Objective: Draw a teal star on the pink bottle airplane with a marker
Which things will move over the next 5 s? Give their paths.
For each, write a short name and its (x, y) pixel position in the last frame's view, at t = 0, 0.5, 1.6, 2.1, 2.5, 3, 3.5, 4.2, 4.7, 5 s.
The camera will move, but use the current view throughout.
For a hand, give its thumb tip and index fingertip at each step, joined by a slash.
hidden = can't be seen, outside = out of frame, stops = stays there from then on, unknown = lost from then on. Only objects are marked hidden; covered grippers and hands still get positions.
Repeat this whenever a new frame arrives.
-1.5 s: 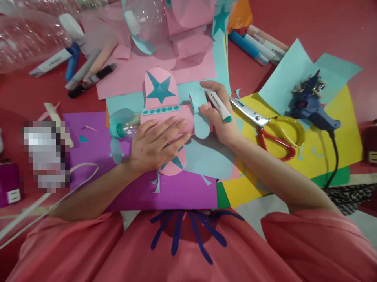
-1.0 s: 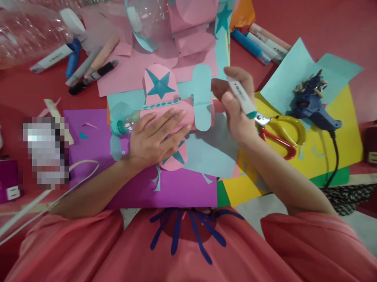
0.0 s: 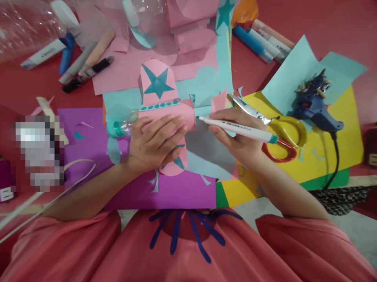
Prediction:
white marker with teal end: (239, 128) (239, 129) (259, 125) (251, 130) (236, 130) (253, 130) (254, 124) (242, 133) (232, 140) (232, 140)
left hand: (183, 148)/(191, 128) (182, 149)/(193, 129) (181, 148)/(192, 129) (179, 147)/(195, 131) (181, 146)/(198, 130) (179, 146)/(192, 127) (177, 143)/(190, 123) stops
right hand: (207, 127)/(204, 124) (208, 125)/(205, 124) (221, 119)/(217, 120) (216, 127)/(217, 121) (206, 129)/(203, 124) (220, 125)/(220, 120) (222, 118)/(221, 115) (212, 125)/(214, 126) (206, 135)/(207, 135) (204, 135)/(204, 135)

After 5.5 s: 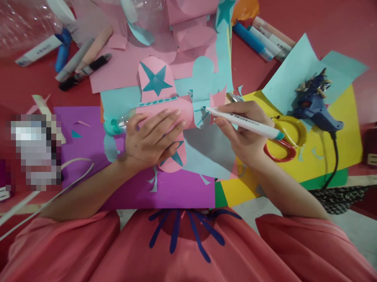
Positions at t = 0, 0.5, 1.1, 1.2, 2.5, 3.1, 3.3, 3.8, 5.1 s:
white marker with teal end: (245, 123) (243, 117) (244, 121) (243, 122) (239, 132) (245, 118) (246, 120) (251, 129) (233, 130)
right hand: (214, 120)/(213, 113) (213, 114)/(212, 109) (214, 117)/(209, 116) (214, 118)/(208, 117) (204, 129)/(204, 133) (213, 114)/(210, 111) (214, 116)/(212, 114) (214, 121)/(215, 123) (207, 128)/(201, 123)

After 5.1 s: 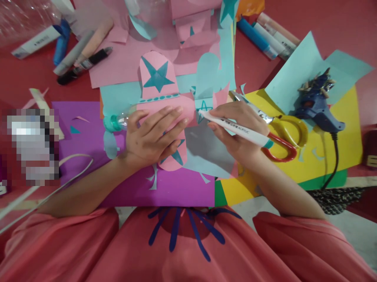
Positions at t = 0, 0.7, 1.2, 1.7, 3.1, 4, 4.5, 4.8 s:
white marker with teal end: (236, 128) (245, 132) (250, 132) (257, 119) (250, 121) (252, 121) (257, 122) (249, 124)
right hand: (208, 125)/(203, 120) (210, 125)/(209, 127) (213, 124)/(215, 130) (224, 116)/(223, 110) (218, 117)/(212, 115) (220, 119)/(216, 116) (223, 118)/(217, 114) (216, 121)/(212, 117)

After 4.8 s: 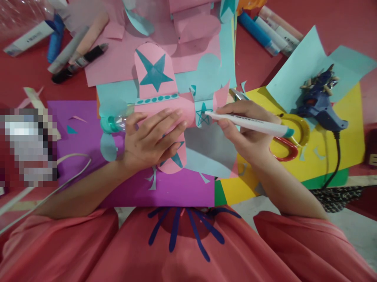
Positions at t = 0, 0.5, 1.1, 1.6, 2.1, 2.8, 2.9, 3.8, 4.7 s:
white marker with teal end: (250, 124) (251, 122) (252, 123) (262, 125) (250, 124) (244, 129) (243, 131) (248, 128) (249, 129)
right hand: (216, 120)/(212, 116) (218, 120)/(213, 116) (219, 119)/(212, 118) (226, 121)/(216, 117) (222, 118)/(217, 114) (216, 124)/(209, 121) (213, 125)/(209, 123) (220, 123)/(213, 118) (222, 122)/(217, 119)

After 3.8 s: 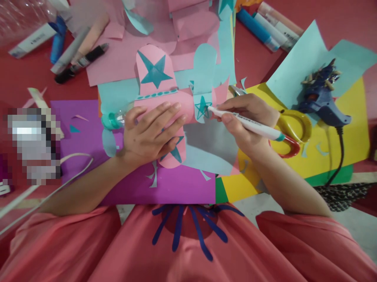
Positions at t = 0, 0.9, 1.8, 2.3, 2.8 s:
white marker with teal end: (247, 123) (248, 124) (240, 129) stops
right hand: (219, 118)/(213, 113) (221, 117)/(216, 115) (214, 122)/(210, 120) (209, 124)/(205, 127) (212, 122)/(210, 123)

